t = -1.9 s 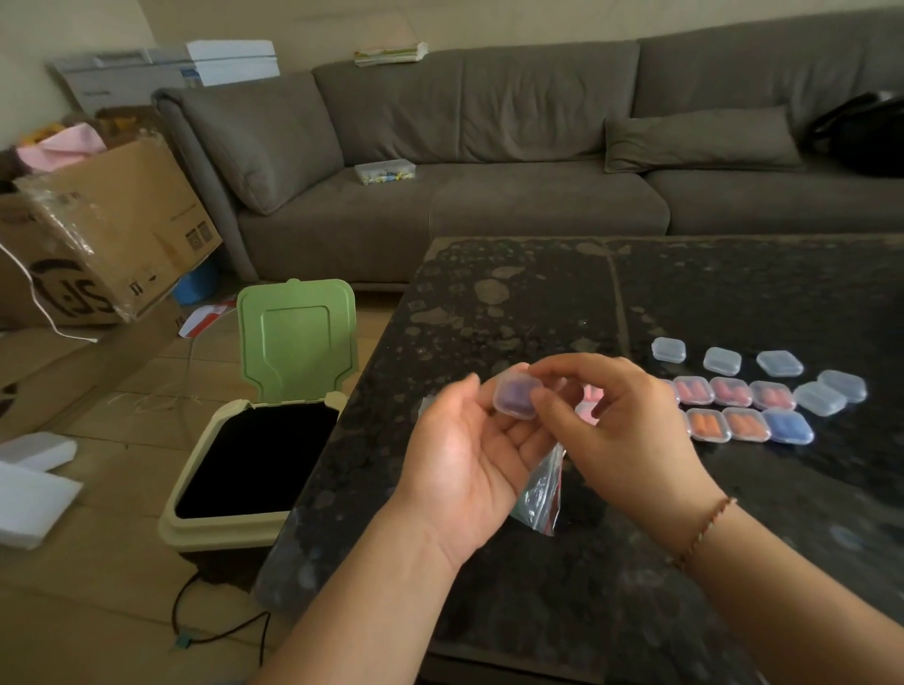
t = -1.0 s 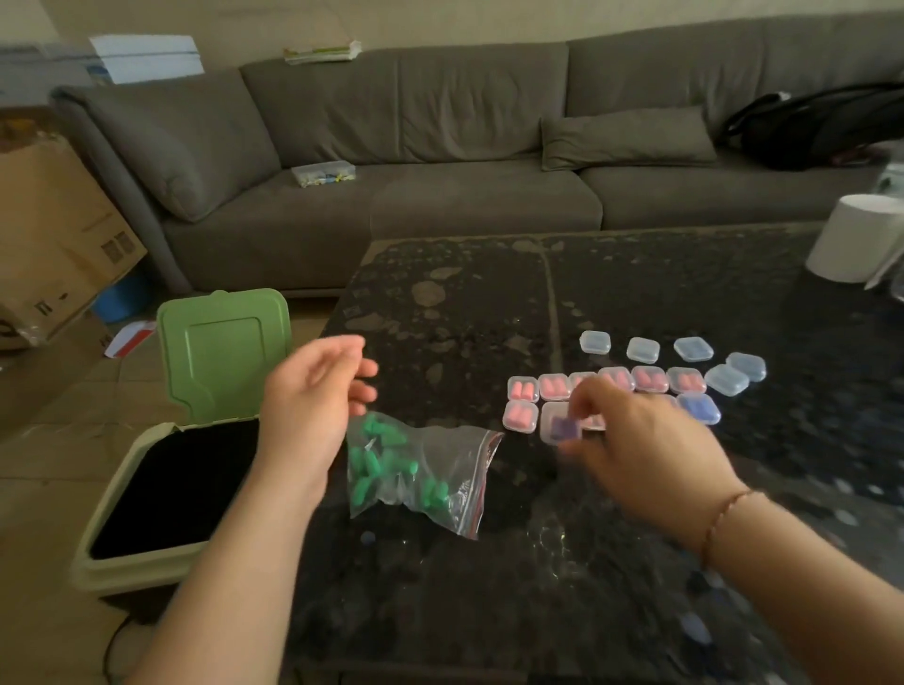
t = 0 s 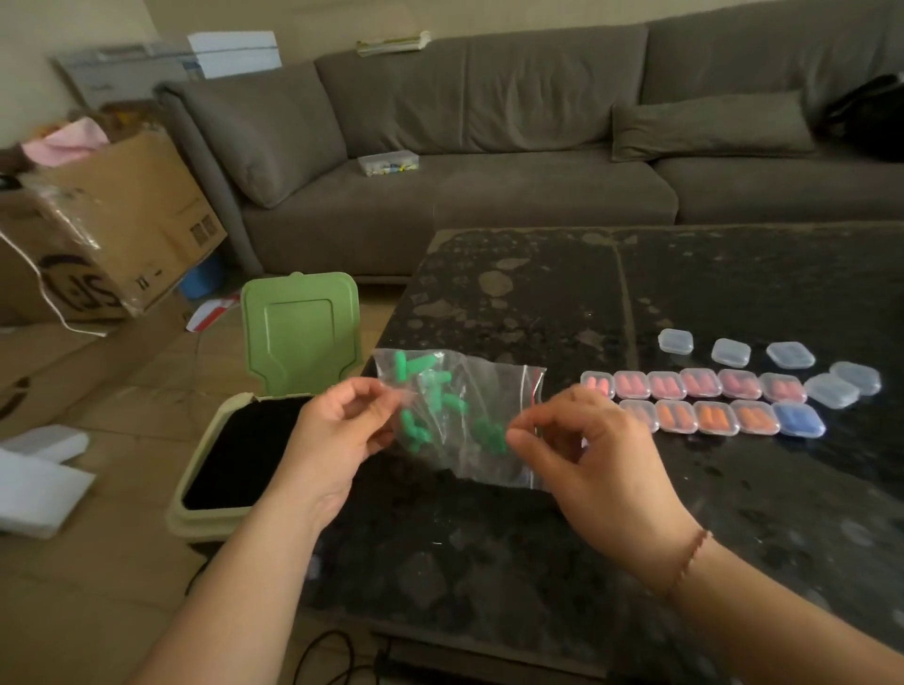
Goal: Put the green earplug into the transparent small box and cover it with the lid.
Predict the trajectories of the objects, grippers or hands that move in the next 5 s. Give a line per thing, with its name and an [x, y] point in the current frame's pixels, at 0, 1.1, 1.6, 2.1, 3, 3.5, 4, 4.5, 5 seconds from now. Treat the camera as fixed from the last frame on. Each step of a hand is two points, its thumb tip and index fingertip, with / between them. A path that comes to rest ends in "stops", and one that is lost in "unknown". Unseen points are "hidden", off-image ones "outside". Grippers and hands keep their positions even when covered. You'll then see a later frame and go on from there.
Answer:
clear zip bag of green earplugs: [463, 417] [470, 443] [501, 442] [473, 388] stops
small clear lidded box: [831, 391] [831, 391] [831, 391] [837, 387] [854, 391] [612, 385] [571, 385] [569, 388] [412, 350]
left hand: [394, 399]/[399, 396] [387, 430]/[393, 403] [415, 404]/[419, 381] [492, 348]/[491, 335] [619, 449]/[607, 440] [599, 351]/[638, 384] [581, 389]/[584, 370] [591, 419]/[574, 375] [433, 361]/[433, 336]
right hand: [510, 432]/[507, 428] [534, 426]/[531, 426] [574, 430]/[569, 447] [836, 388]/[833, 368] [832, 388]/[846, 357] [621, 415]/[619, 364] [593, 394]/[603, 398] [586, 389]/[596, 392] [554, 438]/[541, 441]

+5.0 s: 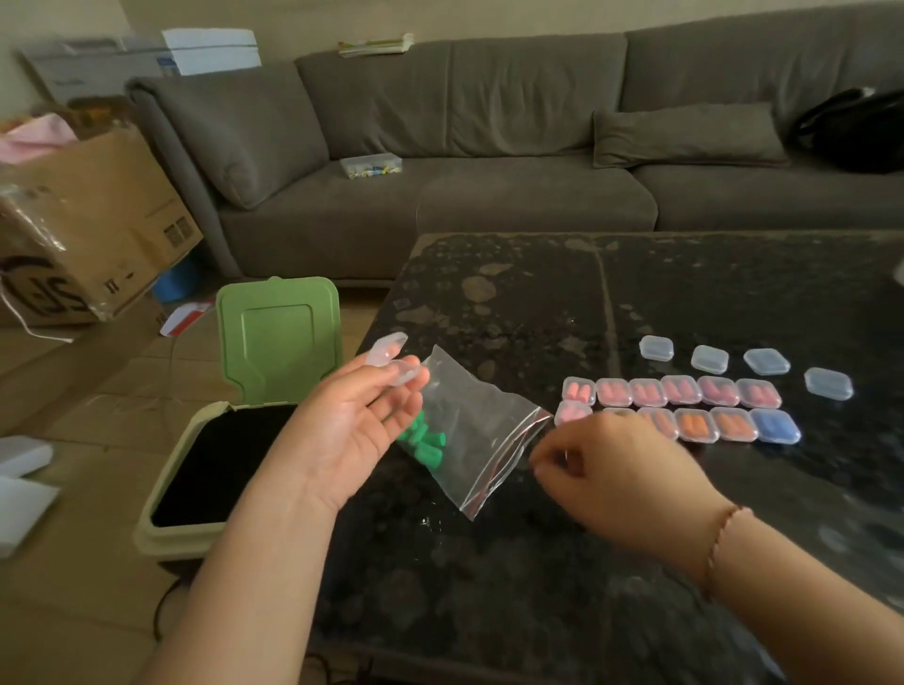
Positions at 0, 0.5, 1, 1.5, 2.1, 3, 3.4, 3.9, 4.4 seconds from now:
clear zip bag of green earplugs: [470, 431] [449, 418] [453, 417] [438, 397] [438, 397] [452, 416] [451, 412] [434, 406] [434, 406]
small clear lidded box: [393, 360] [379, 425] [381, 425] [430, 424] [431, 432] [394, 429] [396, 432] [393, 430] [450, 466]
green foam earplug: hidden hidden hidden [438, 415] [430, 439] [388, 440] [390, 441] [387, 440] [436, 470]
green foam earplug: hidden hidden hidden hidden hidden hidden hidden [480, 444] [454, 472]
left hand: [414, 371]/[415, 345] [390, 393]/[398, 391] [391, 391]/[398, 390] [441, 379]/[452, 377] [438, 382]/[456, 371] [391, 388]/[397, 385] [394, 388]/[400, 384] [390, 386]/[398, 382] [461, 400]/[499, 399]
right hand: [538, 450]/[524, 452] [432, 451]/[450, 446] [455, 443]/[473, 446] [440, 427]/[450, 430] [421, 438]/[440, 431] [445, 429]/[468, 441] [434, 431]/[461, 428] [481, 436]/[482, 422] [476, 445]/[458, 438]

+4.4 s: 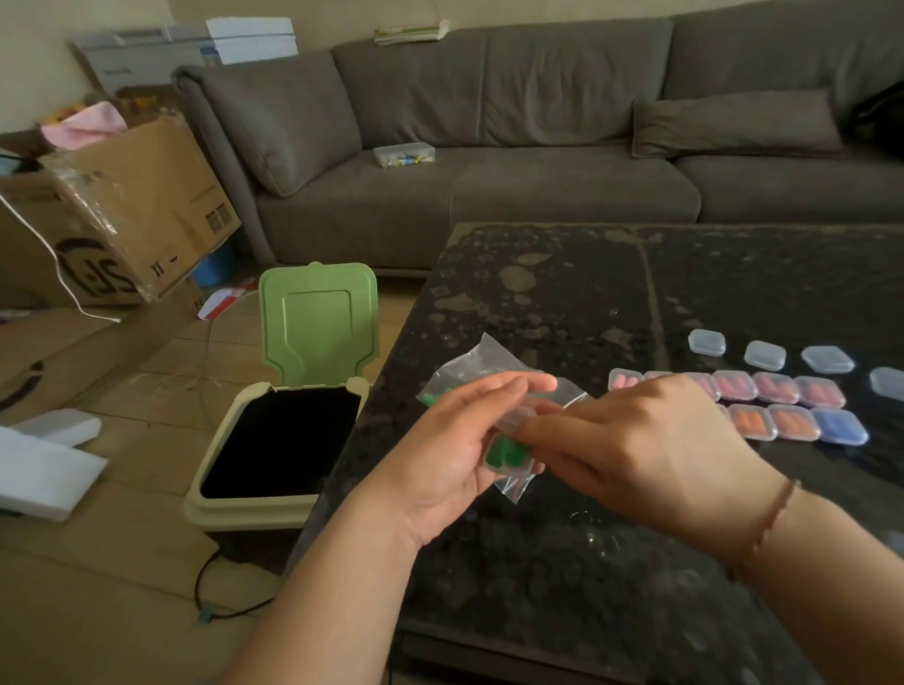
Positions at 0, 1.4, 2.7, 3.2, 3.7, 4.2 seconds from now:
small clear lidded box: [508, 449] [676, 388] [678, 448] stops
small clear lidded box: [888, 383] [888, 383] outside [758, 356] [609, 394] [527, 395]
green foam earplug: [497, 452] [668, 389] [672, 450] stops
green foam earplug: [516, 455] [687, 386] [688, 451] stops
left hand: [521, 384]/[557, 385] [694, 411]/[673, 324] [675, 448]/[651, 386] [676, 345]/[674, 370] [590, 368]/[614, 370] [536, 394]/[545, 382]
right hand: [538, 429]/[516, 422] [693, 389]/[682, 383] outside [741, 368]/[744, 333] [613, 429]/[604, 377] [552, 402]/[555, 401]

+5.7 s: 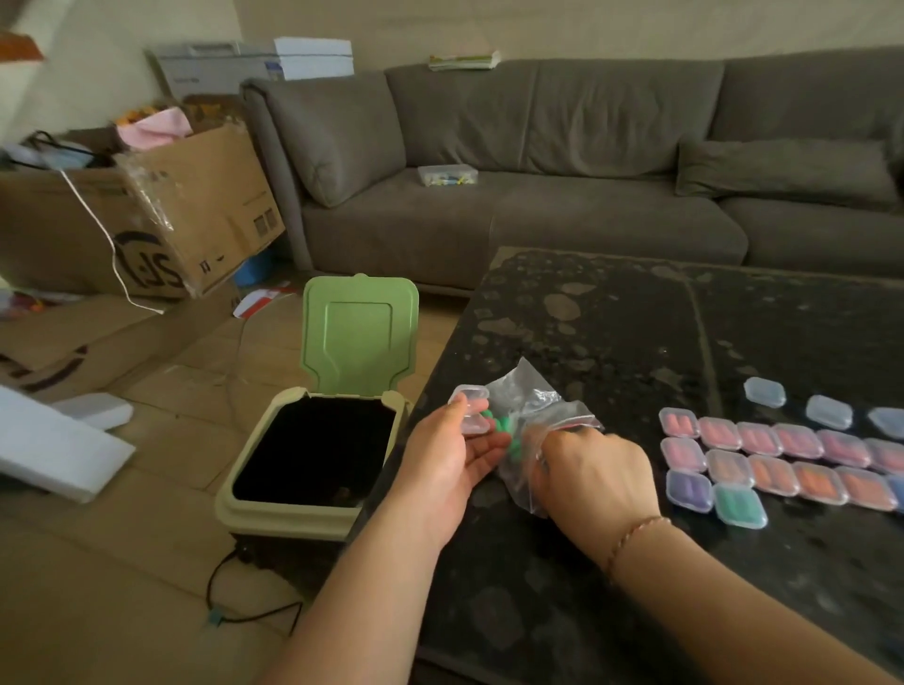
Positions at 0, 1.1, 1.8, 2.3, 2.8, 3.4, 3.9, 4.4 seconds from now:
clear zip bag of green earplugs: [534, 424] [571, 454] [571, 454] [571, 454] [531, 436] stops
small clear lidded box: [472, 410] [557, 434] [494, 425] [454, 415] [457, 416] [574, 445] [593, 464] [607, 476]
green foam earplug: hidden [565, 455] [493, 448] [453, 432] [455, 433] [576, 464] [591, 481] [604, 489]
green foam earplug: hidden hidden hidden hidden hidden [614, 450] [618, 484] [622, 488]
left hand: [467, 400]/[494, 405] [561, 424]/[594, 412] [496, 403]/[528, 400] [460, 392]/[474, 395] [444, 395]/[472, 392] [575, 411]/[623, 413] [597, 431]/[639, 435] [618, 439]/[650, 450]
right hand: [538, 443]/[536, 429] [556, 463]/[568, 474] [625, 489]/[635, 508] [541, 463]/[531, 447] [523, 465]/[533, 434] [601, 470]/[617, 444] [620, 508]/[624, 476] [627, 510]/[638, 502]

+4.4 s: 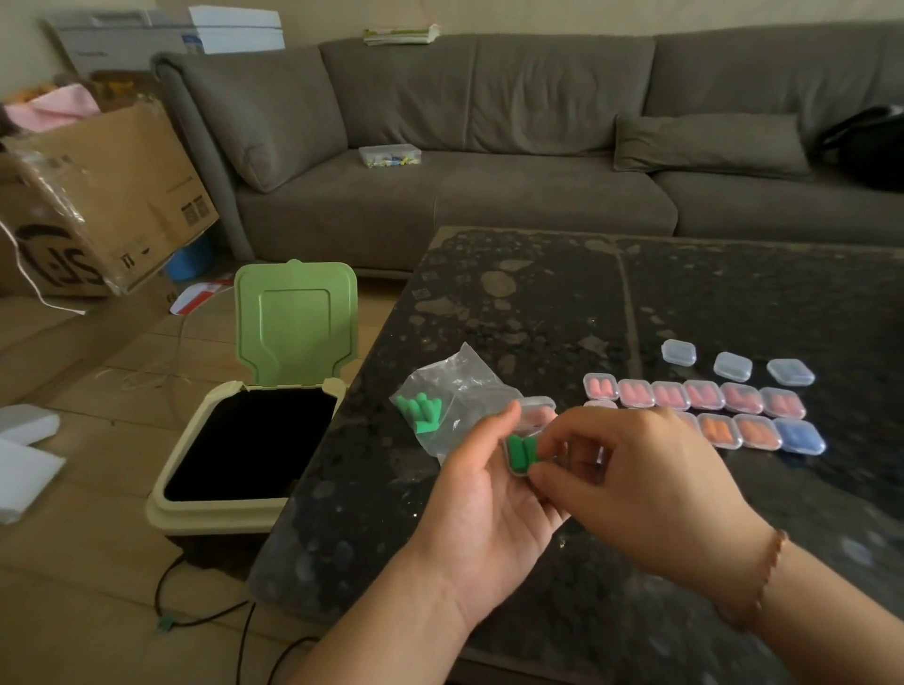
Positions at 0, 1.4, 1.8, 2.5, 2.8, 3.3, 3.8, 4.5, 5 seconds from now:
small clear lidded box: [527, 441] [712, 463] [695, 460] [686, 458] stops
small clear lidded box: [790, 371] [790, 371] [790, 371] [792, 369] [746, 336] [634, 399] [567, 410] [555, 458] [380, 399]
green foam earplug: [516, 452] [697, 462] [681, 461] stops
green foam earplug: [531, 449] [714, 466] [699, 463] stops
left hand: [523, 404]/[557, 412] [670, 468]/[674, 443] [672, 464]/[673, 445] [697, 461]/[689, 457] [684, 409]/[703, 427] [625, 377]/[658, 380] [570, 401]/[594, 404] [570, 467]/[568, 450] [391, 374]/[396, 370]
right hand: [533, 469]/[543, 461] [714, 475]/[715, 448] [691, 476]/[687, 463] [764, 373]/[751, 396] [733, 373]/[728, 350] [656, 420]/[662, 381] [590, 423]/[588, 396] [571, 410]/[563, 399] [517, 506]/[483, 478]

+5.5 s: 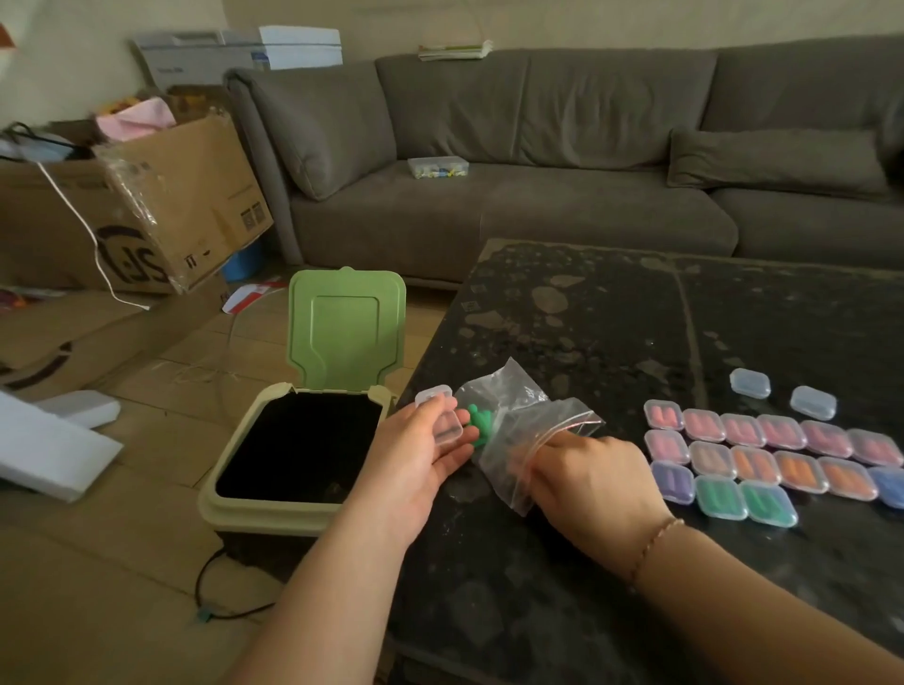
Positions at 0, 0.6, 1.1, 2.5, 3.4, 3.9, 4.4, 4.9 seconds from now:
clear zip bag of green earplugs: [523, 428] [543, 461] [546, 478] [529, 425] [529, 425] [554, 458] [538, 454] [586, 464]
small clear lidded box: [441, 417] [481, 419] [496, 436] [561, 447] [527, 449] [463, 431] [466, 432] [527, 439]
green foam earplug: hidden hidden hidden [567, 461] [514, 460] [452, 445] [456, 447] [513, 453]
left hand: [449, 397]/[460, 398] [476, 399]/[500, 417] [491, 416]/[514, 431] [551, 436]/[593, 445] [538, 425]/[554, 418] [461, 406]/[468, 399] [465, 408]/[472, 401] [551, 415]/[553, 402]
right hand: [515, 458]/[515, 455] [541, 477]/[564, 465] [529, 497]/[539, 479] [555, 487]/[575, 469] [619, 414]/[615, 429] [555, 458]/[556, 455] [529, 450]/[548, 447] [658, 439]/[653, 440]

